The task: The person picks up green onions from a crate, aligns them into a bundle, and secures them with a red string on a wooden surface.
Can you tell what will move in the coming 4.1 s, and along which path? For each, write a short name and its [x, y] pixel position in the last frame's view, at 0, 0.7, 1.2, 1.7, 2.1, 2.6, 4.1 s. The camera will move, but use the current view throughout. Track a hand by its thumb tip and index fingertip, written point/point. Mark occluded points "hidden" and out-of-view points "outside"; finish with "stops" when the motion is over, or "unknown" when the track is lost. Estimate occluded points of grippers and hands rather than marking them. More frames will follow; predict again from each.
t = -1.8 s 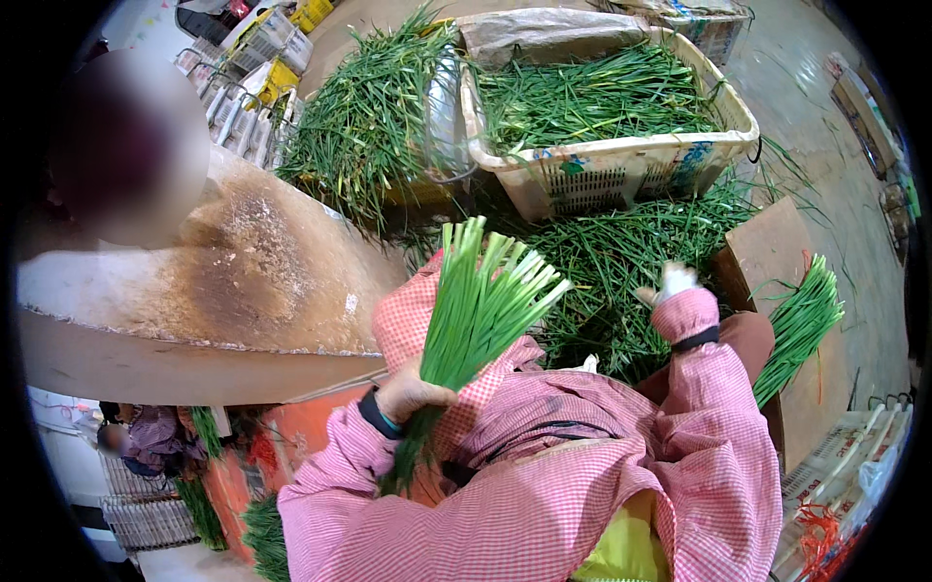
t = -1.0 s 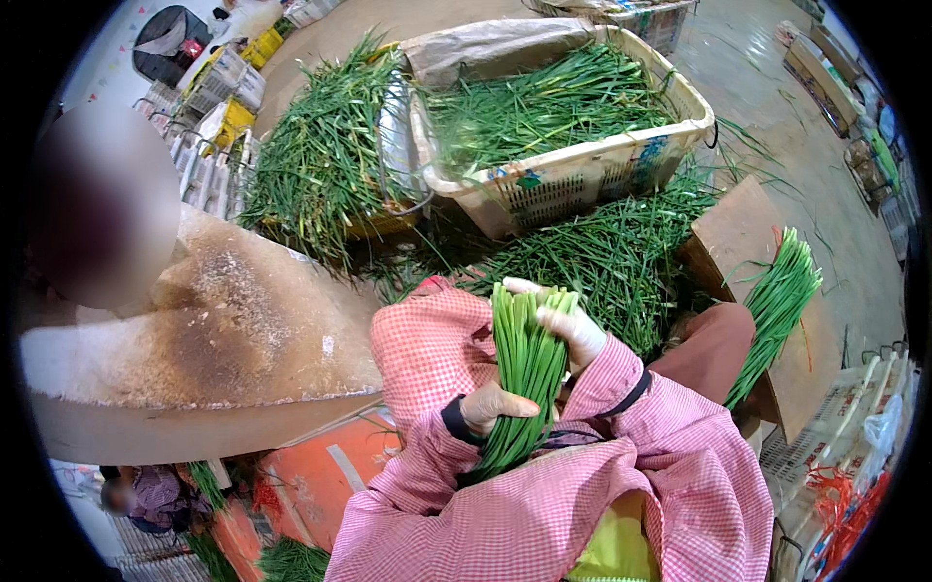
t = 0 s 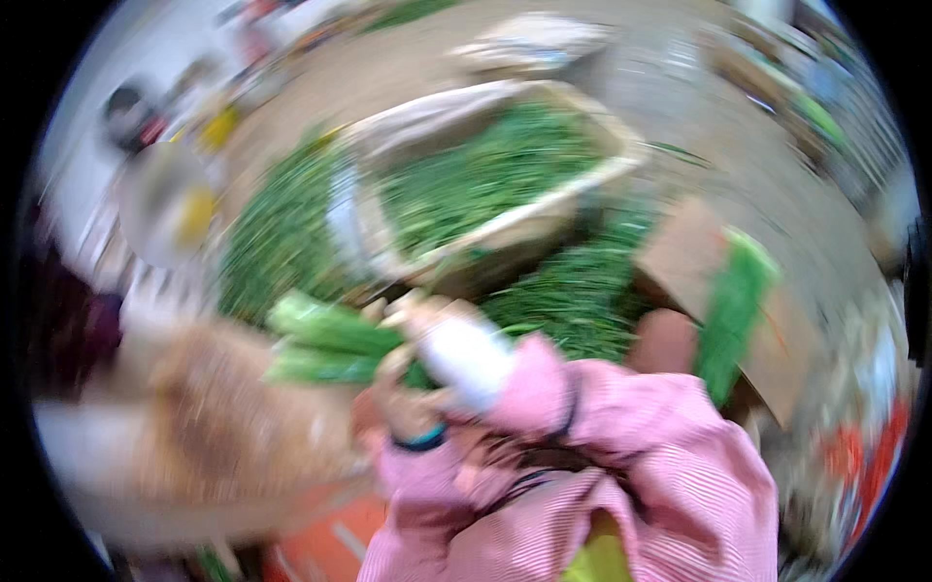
bunch of green onions: [357, 349] [749, 314] [722, 302] [729, 305] [730, 302] [737, 285] [737, 285]
left hand: [401, 358]/[381, 316] [737, 245]/[706, 223] [739, 298]/[702, 257] [736, 320]/[711, 269] [733, 318]/[717, 269] [395, 236]/[374, 226] [382, 260]/[364, 253]
right hand: [425, 386]/[403, 301] [757, 283]/[761, 283] [740, 310]/[764, 310] [758, 295]/[772, 288] [736, 305]/[758, 300] [633, 203]/[632, 174] [555, 345]/[550, 342]

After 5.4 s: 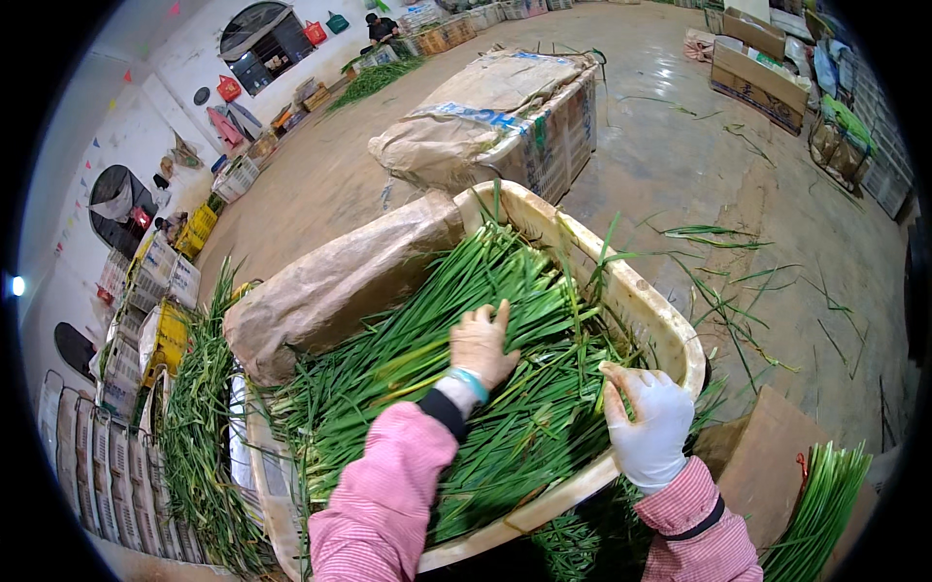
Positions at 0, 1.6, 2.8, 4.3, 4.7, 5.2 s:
bunch of green onions: [459, 306] [462, 313] [164, 431] outside outside outside
left hand: [516, 357]/[502, 302] [465, 341]/[450, 314] [99, 433]/[94, 390] unknown
right hand: [617, 388]/[617, 368] [477, 333]/[555, 248] [576, 375]/[576, 300] outside outside outside

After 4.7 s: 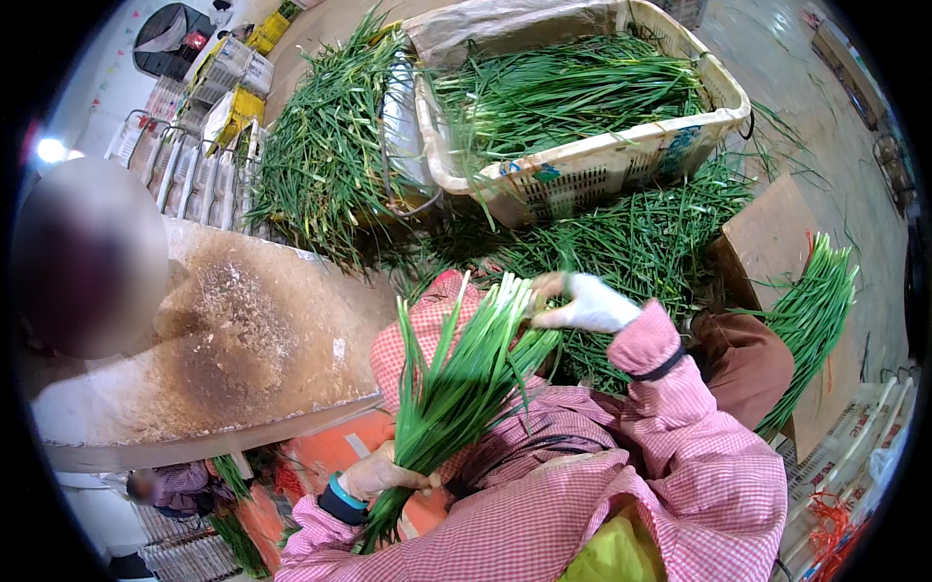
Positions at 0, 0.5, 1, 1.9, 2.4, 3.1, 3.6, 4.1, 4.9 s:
bunch of green onions: [454, 390] [440, 391] [437, 362] [539, 394] [504, 392] [501, 401] [512, 403] stops
left hand: [426, 484]/[441, 457] [422, 480]/[433, 457] [389, 439]/[400, 415] [513, 457]/[523, 409] [499, 450]/[511, 426] [500, 443]/[515, 429] [493, 459]/[506, 450] [522, 461]/[517, 433] [519, 462]/[513, 434]
right hand: [541, 324]/[535, 310] [548, 328]/[558, 304] [582, 301]/[593, 299] [568, 298]/[558, 298] [562, 372]/[555, 393] [529, 412]/[532, 376] [538, 349]/[539, 372] [556, 360]/[557, 335] [700, 173]/[690, 173]

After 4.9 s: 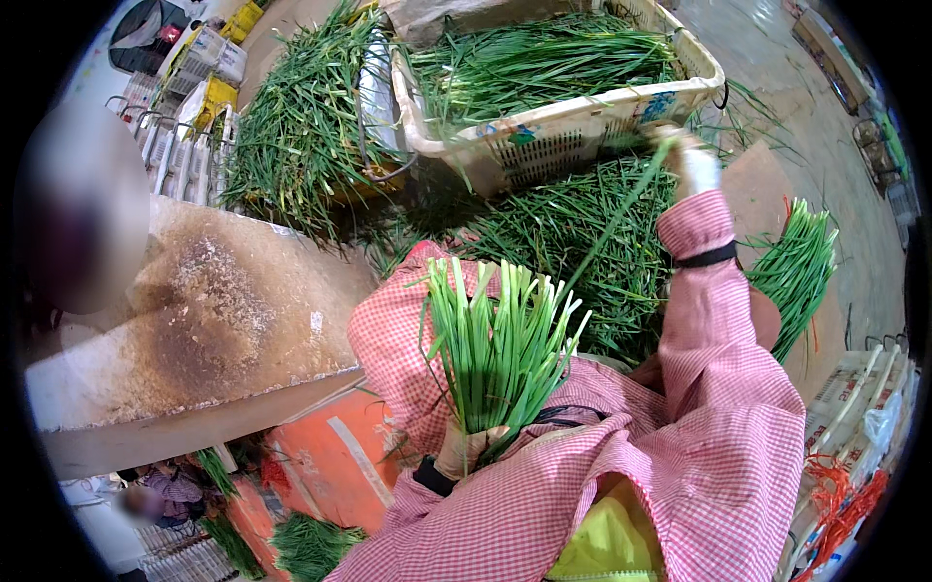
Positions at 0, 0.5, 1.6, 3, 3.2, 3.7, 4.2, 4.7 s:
bunch of green onions: [495, 356] [497, 355] [542, 380] [483, 358] [480, 359] [460, 363] [467, 361] [472, 361]
left hand: [507, 425]/[498, 397] [510, 423]/[504, 399] [530, 428]/[537, 391] [474, 444]/[496, 412] [478, 445]/[494, 419] [469, 436]/[484, 407] [481, 442]/[485, 412] [483, 435]/[482, 410]
right hand: [670, 132]/[660, 132] [560, 237]/[562, 238] [527, 362]/[506, 339] [537, 305]/[532, 299] [559, 293]/[554, 254] [573, 269]/[576, 245] [690, 188]/[701, 179] [540, 291]/[548, 294]

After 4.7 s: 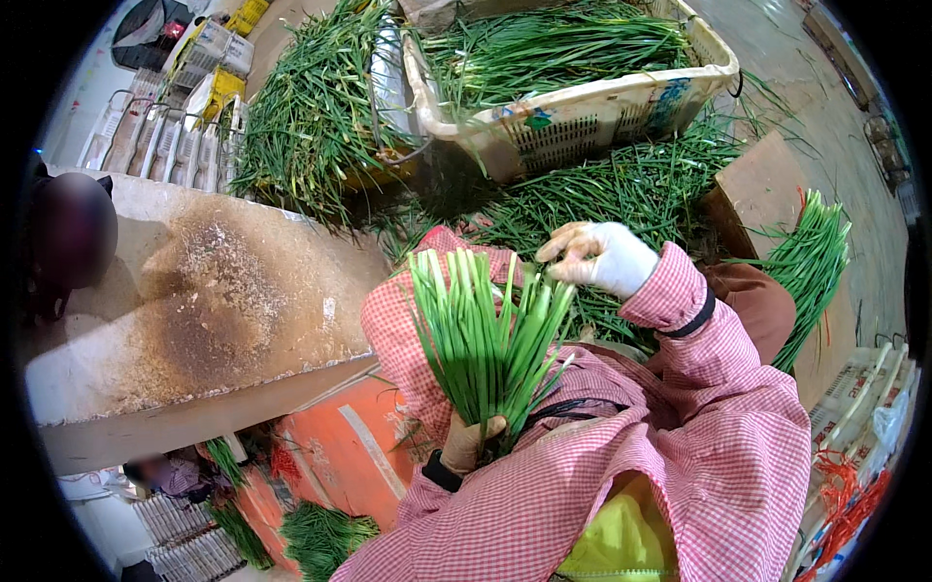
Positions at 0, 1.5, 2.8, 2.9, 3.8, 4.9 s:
bunch of green onions: [488, 346] [492, 339] [525, 348] [524, 348] [530, 349] [502, 342]
left hand: [499, 421]/[498, 397] [515, 408]/[506, 387] [533, 417]/[526, 390] [533, 420]/[526, 391] [525, 420]/[521, 386] [513, 417]/[510, 387]
right hand: [558, 274]/[566, 278] [572, 202]/[573, 199] [491, 283]/[496, 252] [495, 280]/[492, 253] [490, 260]/[484, 247] [695, 127]/[710, 130]

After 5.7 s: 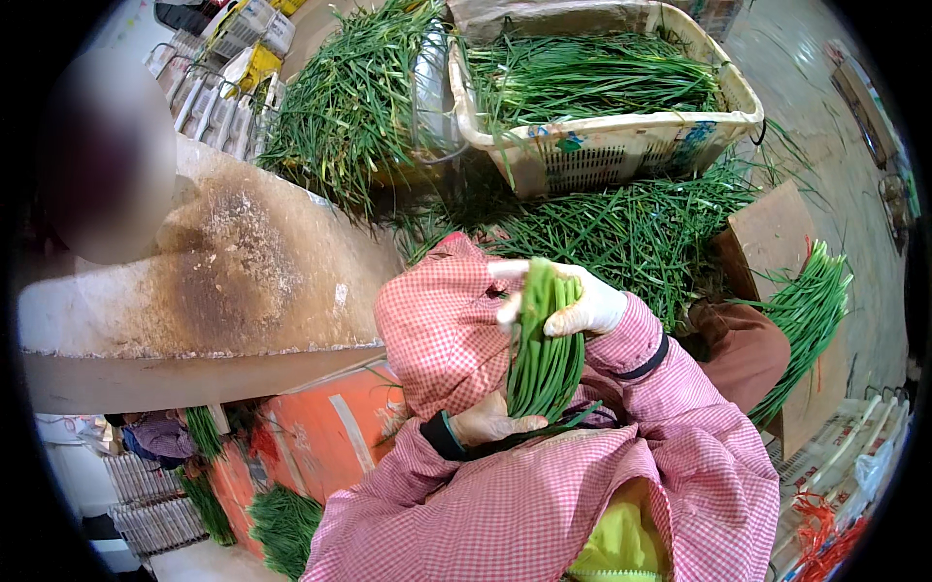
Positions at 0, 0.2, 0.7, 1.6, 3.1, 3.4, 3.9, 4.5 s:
bunch of green onions: [546, 349] [530, 354] [700, 165] outside [575, 142] [575, 152] [566, 158] [574, 156]
left hand: [552, 426]/[562, 382] [490, 395]/[512, 301] [467, 295]/[478, 265] [529, 121]/[647, 141] [584, 241]/[594, 235] [595, 251]/[601, 243] [591, 248]/[592, 238] [599, 252]/[594, 235]
right hand: [548, 333]/[495, 278] [549, 273]/[540, 254] [815, 37]/[792, 29] [567, 46]/[565, 11] [572, 216]/[564, 217] [595, 203]/[607, 192] [626, 159]/[632, 163] [600, 184]/[601, 187]

